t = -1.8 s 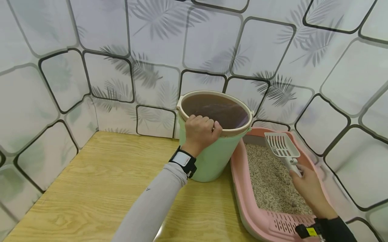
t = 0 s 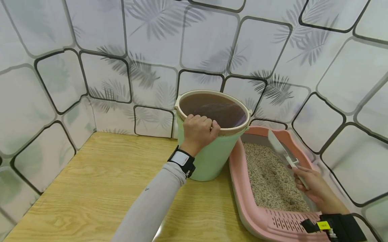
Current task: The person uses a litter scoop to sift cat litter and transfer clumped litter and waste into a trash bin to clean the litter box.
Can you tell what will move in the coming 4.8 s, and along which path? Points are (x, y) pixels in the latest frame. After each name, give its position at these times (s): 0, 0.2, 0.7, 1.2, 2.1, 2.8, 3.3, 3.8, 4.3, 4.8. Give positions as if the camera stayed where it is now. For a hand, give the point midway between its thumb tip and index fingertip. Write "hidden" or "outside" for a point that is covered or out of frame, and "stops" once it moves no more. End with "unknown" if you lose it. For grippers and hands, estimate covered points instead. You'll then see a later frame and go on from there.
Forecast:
white slotted litter scoop: (282, 149) (282, 149) (272, 110) (238, 99) (287, 184) (279, 167) (274, 156) (291, 158) (297, 145) (301, 141)
right hand: (291, 167) (290, 166) (280, 128) (259, 113) (301, 188) unknown

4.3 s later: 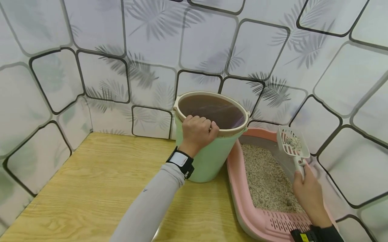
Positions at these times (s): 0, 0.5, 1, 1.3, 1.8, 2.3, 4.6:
white slotted litter scoop: (295, 147) (298, 142) (287, 148) (280, 151) (287, 153) (284, 151) (320, 203)
pink and gray litter box: (273, 184) (273, 184) (273, 184) (273, 184) (273, 184) (273, 184) (283, 183)
mint green trash bin: (209, 138) (210, 136) (209, 136) (211, 135) (212, 136) (210, 137) (228, 145)
left hand: (208, 127) (208, 127) (208, 127) (208, 126) (208, 126) (208, 127) (249, 164)
right hand: (301, 167) (303, 164) (292, 165) (290, 166) (294, 167) (294, 164) (248, 208)

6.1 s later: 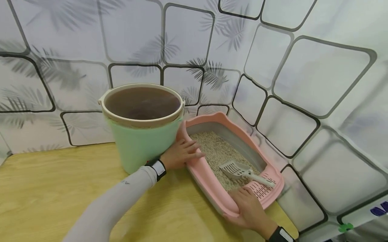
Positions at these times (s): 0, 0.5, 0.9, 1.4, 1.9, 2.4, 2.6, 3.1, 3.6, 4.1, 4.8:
white slotted litter scoop: (239, 171) (239, 171) (239, 171) (239, 171) (239, 171) (239, 171) (239, 171) (239, 171) (239, 171) (239, 171) (214, 133)
pink and gray litter box: (229, 165) (229, 163) (226, 160) (218, 158) (219, 157) (215, 155) (212, 154) (207, 150) (206, 150) (199, 148) (200, 148)
mint green trash bin: (144, 130) (144, 130) (144, 130) (144, 130) (144, 130) (144, 130) (144, 130) (144, 130) (144, 130) (144, 130) (135, 121)
left hand: (197, 157) (197, 155) (198, 156) (196, 162) (181, 152) (183, 164) (189, 173) (185, 162) (181, 163) (186, 161) (98, 123)
right hand: (223, 203) (216, 189) (220, 189) (226, 188) (220, 184) (228, 182) (234, 179) (223, 172) (224, 166) (223, 154) (222, 130)

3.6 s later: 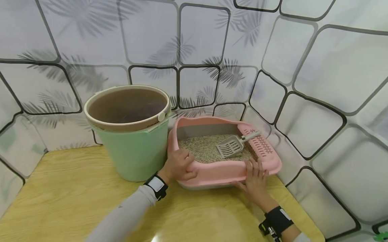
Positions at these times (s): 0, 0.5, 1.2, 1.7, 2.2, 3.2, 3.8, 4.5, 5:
white slotted litter scoop: (234, 145) (234, 145) (227, 137) (225, 138) (215, 134) hidden (165, 132) (176, 132) (203, 133)
mint green trash bin: (130, 132) (130, 132) (132, 129) (131, 129) (128, 133) (122, 131) (123, 133) (123, 134) (124, 136)
left hand: (194, 165) (199, 163) (111, 123) (107, 126) stops
right hand: (240, 171) (240, 157) (240, 132) (242, 137) (234, 140) unknown

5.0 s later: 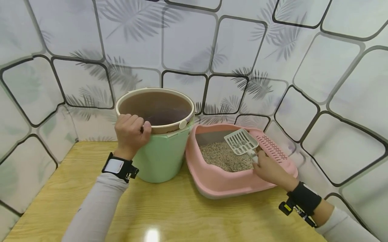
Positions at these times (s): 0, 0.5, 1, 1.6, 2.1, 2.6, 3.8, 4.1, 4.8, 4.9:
white slotted litter scoop: (243, 143) (243, 141) (245, 136) (206, 91) (174, 92) (252, 152) hidden hidden (255, 133) (256, 132)
right hand: (255, 160) (251, 158) (260, 153) (220, 109) (204, 100) (265, 150) unknown

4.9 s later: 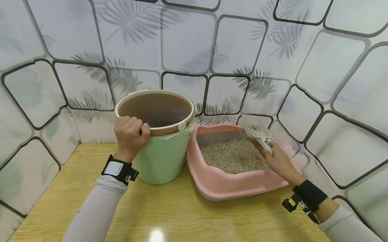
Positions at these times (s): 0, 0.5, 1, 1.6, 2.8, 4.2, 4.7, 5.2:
white slotted litter scoop: (258, 132) (256, 130) (250, 132) (254, 130) (179, 93) hidden hidden (233, 138)
right hand: (265, 148) (267, 146) (257, 148) (263, 144) (203, 105) unknown

